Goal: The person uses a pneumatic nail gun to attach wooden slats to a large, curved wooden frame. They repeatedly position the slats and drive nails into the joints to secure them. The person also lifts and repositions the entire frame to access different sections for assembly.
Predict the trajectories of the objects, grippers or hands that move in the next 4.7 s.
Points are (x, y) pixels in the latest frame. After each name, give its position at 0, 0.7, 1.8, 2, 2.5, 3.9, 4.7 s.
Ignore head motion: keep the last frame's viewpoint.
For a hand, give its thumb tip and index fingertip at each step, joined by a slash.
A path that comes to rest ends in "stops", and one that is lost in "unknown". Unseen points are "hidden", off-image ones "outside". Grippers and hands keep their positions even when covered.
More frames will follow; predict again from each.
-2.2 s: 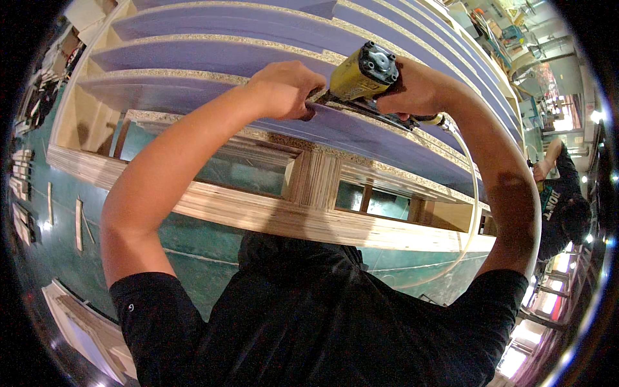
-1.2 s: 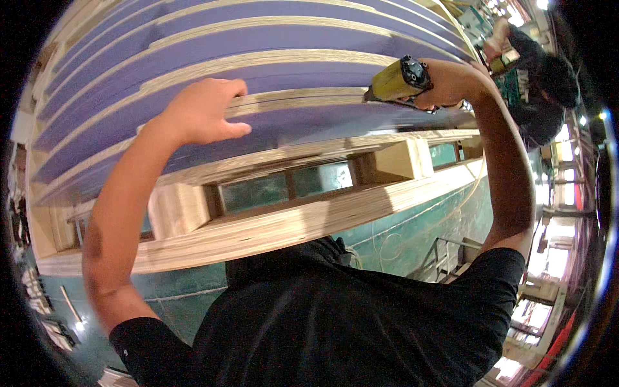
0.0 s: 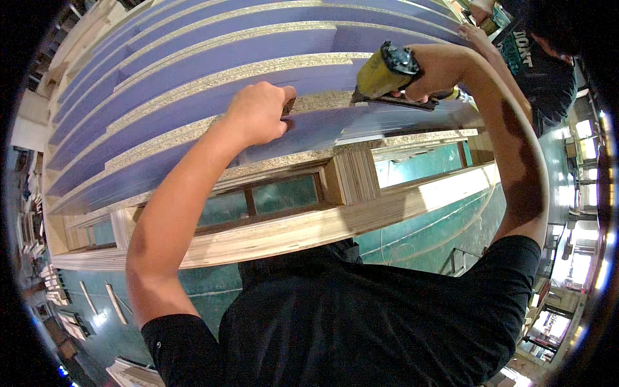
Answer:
yellow pneumatic nail gun: (392, 74) (367, 35) (376, 38) (376, 11) (150, 74) (130, 55) (131, 56)
left hand: (287, 124)/(284, 105) (293, 78)/(291, 61) (300, 80)/(295, 63) (261, 85)/(265, 56) (134, 138)/(130, 121) (142, 93)/(139, 78) (142, 94)/(142, 77)
right hand: (413, 99)/(398, 87) (387, 55)/(374, 50) (395, 58)/(391, 53) (385, 32)/(383, 26) (161, 89)/(167, 74) (139, 65)/(144, 59) (143, 61)/(148, 57)

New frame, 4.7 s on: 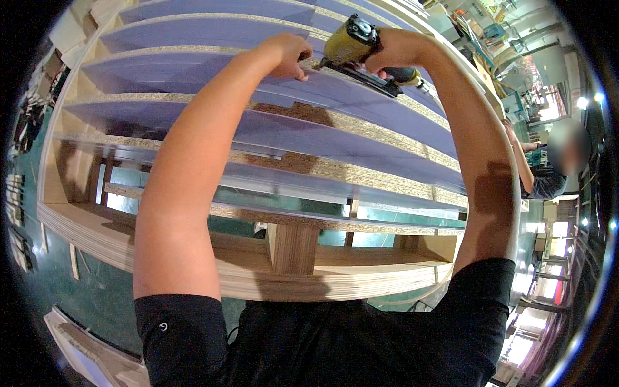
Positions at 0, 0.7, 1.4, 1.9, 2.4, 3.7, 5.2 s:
yellow pneumatic nail gun: (356, 48) (491, 142) (493, 141) (490, 138) (485, 113) (487, 115) (354, 16)
left hand: (300, 77)/(305, 59) (404, 114)/(405, 99) (416, 122)/(417, 109) (413, 121)/(415, 107) (445, 106)/(445, 89) (386, 69)/(394, 53) (312, 43)/(307, 29)
right hand: (375, 73)/(373, 69) (486, 153)/(487, 150) (486, 150)/(484, 144) (484, 149)/(480, 141) (480, 123)/(480, 119) (486, 128)/(484, 120) (365, 37)/(361, 33)

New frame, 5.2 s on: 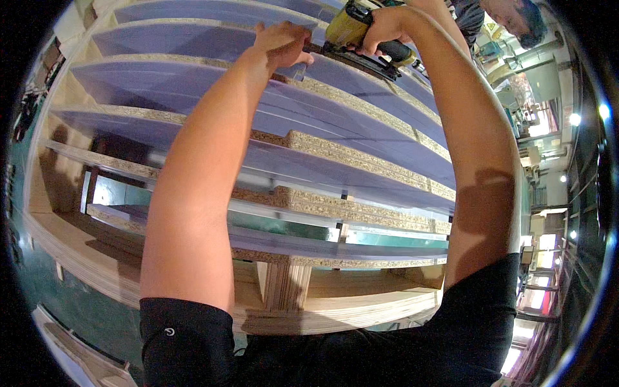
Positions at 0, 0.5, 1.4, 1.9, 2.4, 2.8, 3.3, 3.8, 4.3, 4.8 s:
yellow pneumatic nail gun: (356, 31) (360, 36) (351, 37) (498, 255) (403, 359) outside outside outside hidden hidden
left hand: (307, 58)/(302, 42) (312, 62)/(307, 43) (306, 63)/(301, 48) (300, 54)/(316, 47) (347, 44)/(357, 32) (426, 247)/(437, 229) (406, 284)/(426, 263) (371, 287)/(392, 262) (389, 297)/(406, 274) (231, 319)/(226, 316)
right hand: (365, 55)/(360, 50) (367, 60)/(365, 55) (368, 64)/(374, 64) (483, 260)/(491, 240) (388, 352)/(385, 353) outside outside (354, 374)/(359, 374) (329, 316)/(329, 311) (296, 340)/(297, 335)

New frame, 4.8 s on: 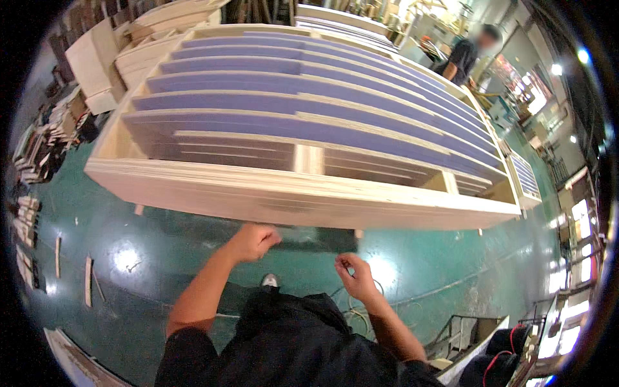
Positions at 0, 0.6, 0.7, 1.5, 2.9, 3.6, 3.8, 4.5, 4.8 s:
wooden frame with purple slats: (339, 89) (339, 89) (339, 89) (339, 89) (165, 29) (191, 22) (188, 24) (169, 32) (147, 45)
left hand: (275, 240)/(270, 244) (237, 379)/(241, 379) (223, 372)/(236, 373) (114, 266)/(116, 270) (160, 57)/(174, 35) (172, 55)/(189, 39) (172, 53)/(187, 38) (172, 54)/(186, 40) (161, 60)/(173, 43)
right hand: (338, 267)/(337, 262) (155, 169)/(144, 148) (149, 158)/(151, 138) (143, 153)/(154, 164) (106, 146)/(106, 146) (107, 152)/(104, 153) (107, 151)/(104, 153) (100, 152)/(95, 157) (90, 172)/(84, 179)

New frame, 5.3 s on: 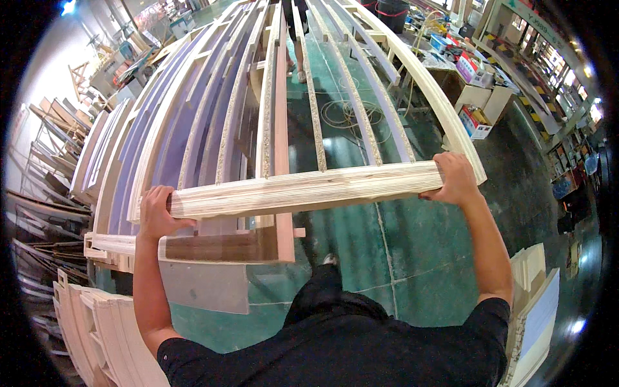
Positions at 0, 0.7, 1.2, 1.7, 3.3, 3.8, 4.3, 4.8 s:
wooden frame with purple slats: (295, 58) (323, 30) (310, 25) (302, 10) outside outside outside outside
left hand: (195, 222)/(173, 193) (239, 149)/(229, 129) (269, 93)/(253, 80) (274, 56)/(264, 46) (267, 18)/(261, 14) (264, 20)/(259, 18) (257, 19)/(253, 17) (253, 15)/(251, 14)
right hand: (423, 196)/(437, 162) (435, 133)/(438, 108) (421, 90)/(425, 72) (396, 53)/(396, 42) (335, 16)/(338, 11) (320, 15)/(323, 11) (306, 12)/(308, 8) (299, 9)/(300, 5)

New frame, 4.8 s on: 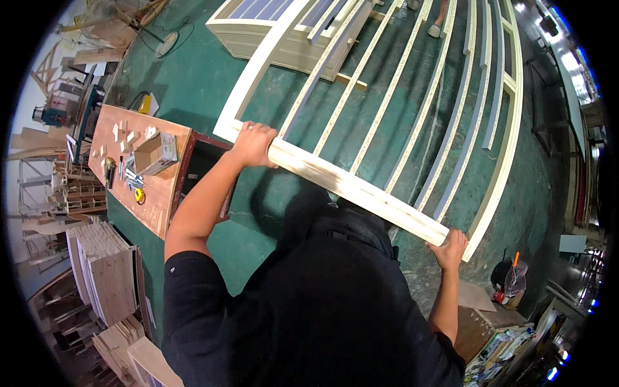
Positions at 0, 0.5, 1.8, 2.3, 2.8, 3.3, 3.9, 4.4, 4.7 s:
wooden frame with purple slats: (411, 48) outside outside outside outside outside outside stops
left hand: (273, 165)/(272, 139) (280, 89)/(281, 69) (237, 28)/(242, 18) (229, 28)/(233, 19) (229, 32)/(232, 23) (228, 36)/(230, 28) (220, 30)/(213, 28) stops
right hand: (430, 246)/(450, 232) (434, 166)/(447, 152) (348, 49)/(360, 38) (331, 44)/(344, 33) (331, 50)/(343, 39) (328, 56)/(343, 45) (368, 59)/(386, 63) stops

